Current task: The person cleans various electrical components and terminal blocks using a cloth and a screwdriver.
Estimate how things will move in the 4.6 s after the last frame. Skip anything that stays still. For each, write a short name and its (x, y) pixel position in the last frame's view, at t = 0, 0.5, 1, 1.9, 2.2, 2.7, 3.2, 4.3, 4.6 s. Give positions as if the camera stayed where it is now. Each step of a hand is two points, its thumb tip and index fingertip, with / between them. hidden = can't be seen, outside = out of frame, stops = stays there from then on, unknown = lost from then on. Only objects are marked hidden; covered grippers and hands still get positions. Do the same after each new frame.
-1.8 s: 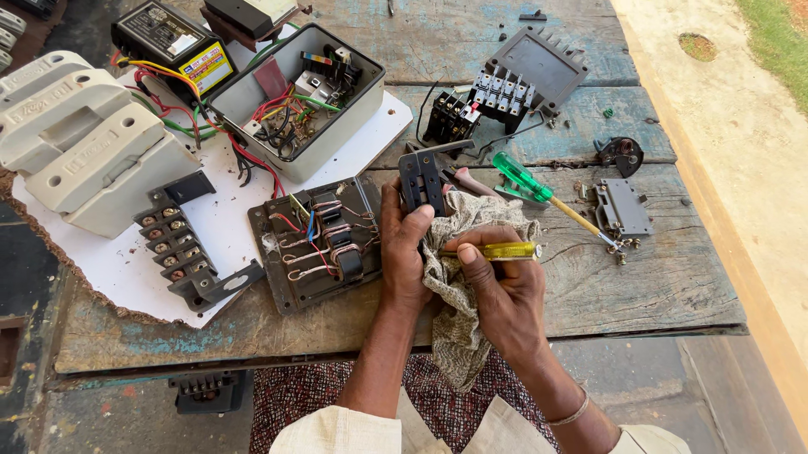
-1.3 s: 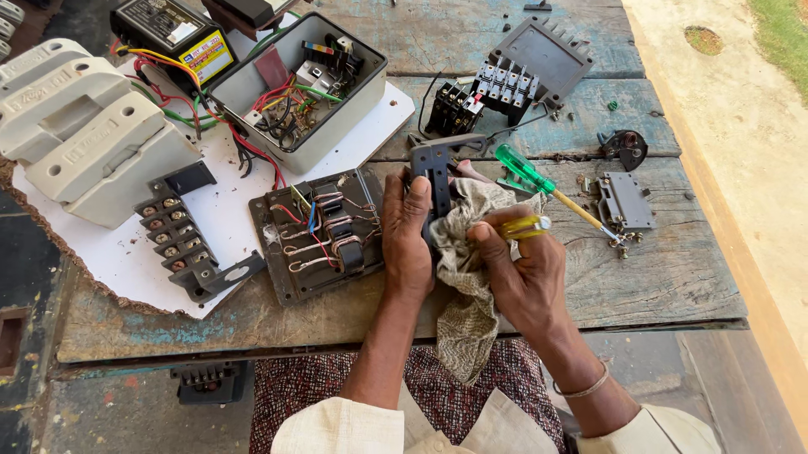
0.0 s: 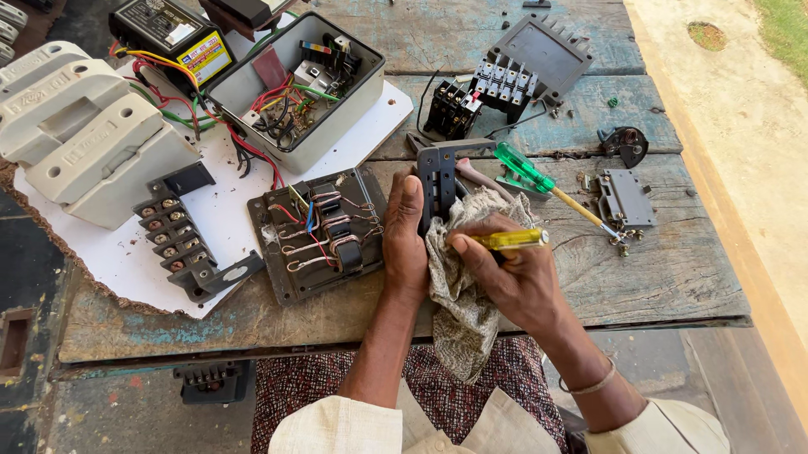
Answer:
black terminal block: (437, 202) (429, 194) (428, 192) (429, 178) (424, 184) (428, 193) (430, 178) (419, 188) (432, 201)
grey patterned cloth: (465, 288) (449, 286) (455, 273) (446, 280) (454, 273) (446, 291) (445, 292) (446, 299) (449, 279)
yellow-handled screwdriver: (502, 240) (479, 270) (512, 209) (480, 249) (531, 223) (455, 259) (470, 207) (462, 212) (492, 175)
left hand: (405, 177)/(441, 173) (402, 181)/(435, 177) (394, 181)/(406, 164) (406, 185)/(429, 175) (428, 200)/(406, 170) (406, 183)/(431, 174) (409, 190)/(410, 170) (418, 193)/(429, 161) (418, 191)/(424, 160)
right hand: (457, 247)/(455, 240) (443, 244)/(440, 229) (471, 191)/(468, 179) (442, 219)/(447, 207) (495, 204)/(486, 193) (455, 239)/(437, 211) (443, 188)/(454, 177) (439, 171)/(450, 161) (467, 125)/(481, 127)

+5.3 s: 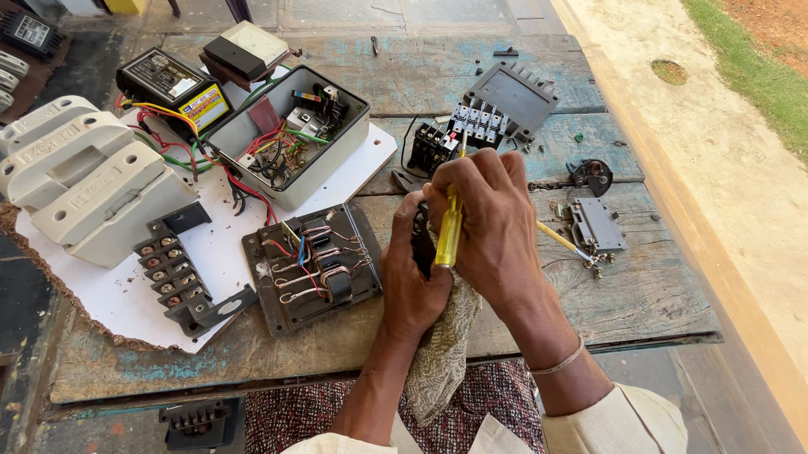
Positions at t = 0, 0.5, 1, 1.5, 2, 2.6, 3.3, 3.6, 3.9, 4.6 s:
black terminal block: (423, 240) (441, 257) (464, 264) (432, 285) (426, 266) (435, 259) (431, 259) stops
grey patterned cloth: (448, 330) (510, 343) (498, 326) (544, 252) (492, 282) (496, 272) (486, 274) stops
yellow-handled screwdriver: (451, 221) (466, 228) (514, 210) (757, 187) (607, 294) (501, 309) (523, 295) (519, 290) (530, 297) (542, 290)
left hand: (450, 245)/(423, 190) (468, 253)/(438, 193) (471, 281)/(454, 223) (424, 305)/(469, 270) (428, 297)/(462, 241) (446, 285)/(456, 236) (461, 287)/(443, 235) (463, 286)/(445, 236) (464, 284)/(443, 234) (470, 280)/(450, 235)
right hand: (432, 181)/(449, 177) (442, 201)/(463, 197) (458, 184)/(477, 187) (696, 126)/(686, 144) (587, 241)/(572, 256) (485, 299)/(497, 274) (489, 278)/(487, 277) (488, 268)/(487, 274) (502, 270)/(497, 276) (519, 265)/(512, 271)

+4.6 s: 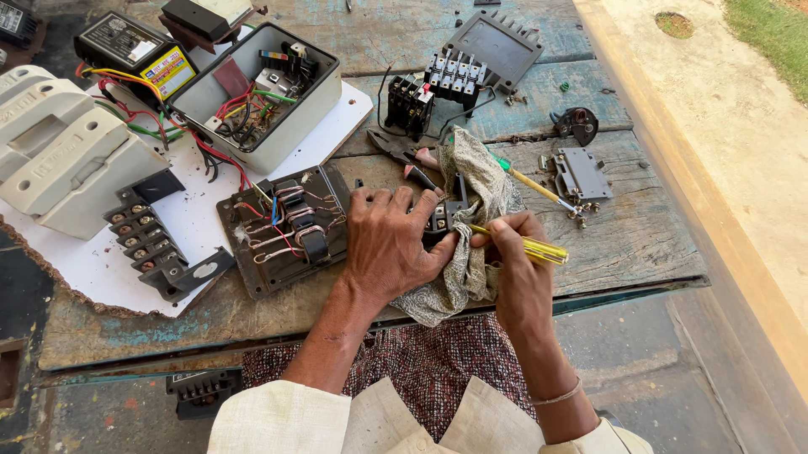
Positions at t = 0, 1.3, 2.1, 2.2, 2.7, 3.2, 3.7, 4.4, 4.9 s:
grey patterned cloth: (470, 227) (477, 222) (478, 225) (480, 223) stops
yellow-handled screwdriver: (528, 246) (519, 252) (536, 256) (529, 252) (557, 255) (535, 263) (525, 260) (520, 272) (543, 257)
right hand: (504, 222)/(497, 228) (487, 230)/(487, 238) (498, 229)/(495, 238) (501, 229)/(496, 233) (519, 232)/(510, 241) (499, 238)/(492, 245) (494, 237)/(490, 237) (490, 243)/(486, 247) (514, 231)/(508, 240)

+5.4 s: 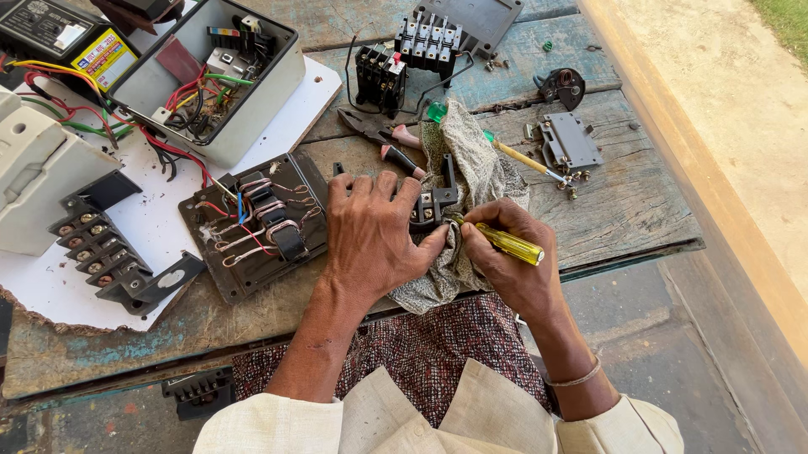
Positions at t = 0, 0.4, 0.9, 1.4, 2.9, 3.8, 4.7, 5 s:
grey patterned cloth: (470, 204) (471, 199) (471, 202) (476, 199) (481, 208) (485, 203) (484, 201) (484, 220)
yellow-handled screwdriver: (502, 240) (511, 217) (513, 235) (499, 249) (525, 260) (512, 239) (508, 242) (547, 239)
left hand: (444, 233)/(412, 184) (441, 234)/(417, 181) (446, 232)/(415, 195) (445, 228)/(416, 194) (449, 239)/(422, 197) (445, 237)/(423, 198) (433, 253)/(423, 196) (436, 251)/(417, 193)
right hand: (467, 231)/(469, 227) (473, 205)/(475, 217) (471, 221)/(471, 226) (464, 240)/(470, 231) (485, 239)/(488, 235) (473, 219)/(472, 233) (471, 216)/(468, 233) (512, 211)/(500, 231)

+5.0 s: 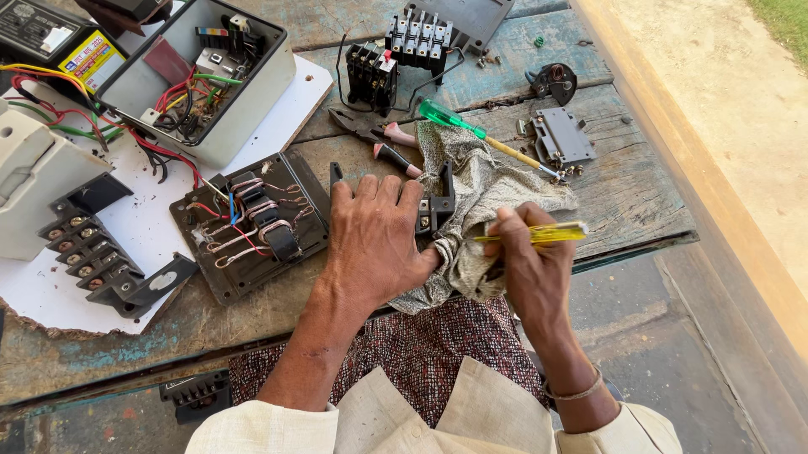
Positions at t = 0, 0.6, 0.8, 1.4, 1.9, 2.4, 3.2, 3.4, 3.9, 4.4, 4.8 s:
black terminal block: (395, 207) (396, 192) (404, 186) (416, 206) (425, 234) (437, 253) (393, 218) (394, 221) (398, 208) (412, 220) (394, 208)
grey patterned cloth: (477, 217) (469, 217) (506, 168) (509, 171) (419, 150) (425, 177) (449, 145) (428, 172) (489, 169) (483, 147) (495, 200)
yellow-handled screwdriver: (540, 235) (508, 242) (569, 218) (592, 199) (509, 187) (471, 93) (528, 161) (481, 198) (582, 193) (495, 207) (574, 195)
left hand: (430, 249)/(410, 192) (417, 220)/(398, 159) (433, 208)/(407, 153) (447, 221)/(421, 169) (446, 249)/(436, 196) (456, 275)/(441, 226) (429, 234)/(413, 198) (422, 236)/(408, 202) (421, 228)/(400, 194) (437, 234)/(414, 206) (421, 187)/(411, 161)
right hand: (505, 207)/(493, 228) (488, 228)/(493, 208) (526, 200)/(541, 178) (542, 158)/(556, 152) (447, 164)/(462, 152) (435, 94)/(445, 98) (471, 141)/(492, 137) (414, 185)/(459, 170) (514, 182)/(550, 164) (487, 186)/(499, 182) (539, 185)/(562, 168)

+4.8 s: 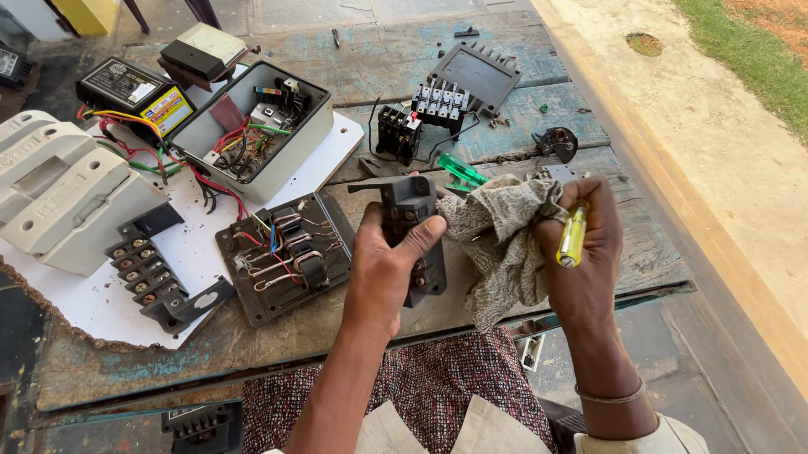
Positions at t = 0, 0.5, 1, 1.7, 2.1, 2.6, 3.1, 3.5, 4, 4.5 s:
black terminal block: (413, 240) (389, 223) (363, 212) (377, 208) (386, 199) (378, 204) (381, 209) (376, 215) stops
grey patterned cloth: (502, 237) (435, 240) (441, 258) (434, 262) (450, 281) (464, 268) (441, 272) (442, 273) (455, 274) (442, 279)
yellow-handled screwdriver: (573, 235) (458, 277) (470, 278) (450, 250) (475, 239) (523, 222) (491, 251) (489, 277) (526, 268) (491, 278)
left hand: (438, 222)/(428, 200) (382, 203)/(384, 194) (340, 195)/(343, 183) (361, 189)/(353, 167) (426, 218)/(397, 173) (416, 240)/(384, 190) (417, 242)/(383, 198) (400, 239)/(370, 196) stops
right hand: (542, 225)/(561, 211) (447, 246)/(457, 238) (461, 257)/(466, 255) (423, 235)/(453, 226) (429, 236)/(473, 224) (491, 214)/(482, 194) (455, 232)/(457, 238) (458, 255)/(466, 262) (493, 238)/(488, 237) (449, 251)/(452, 242)

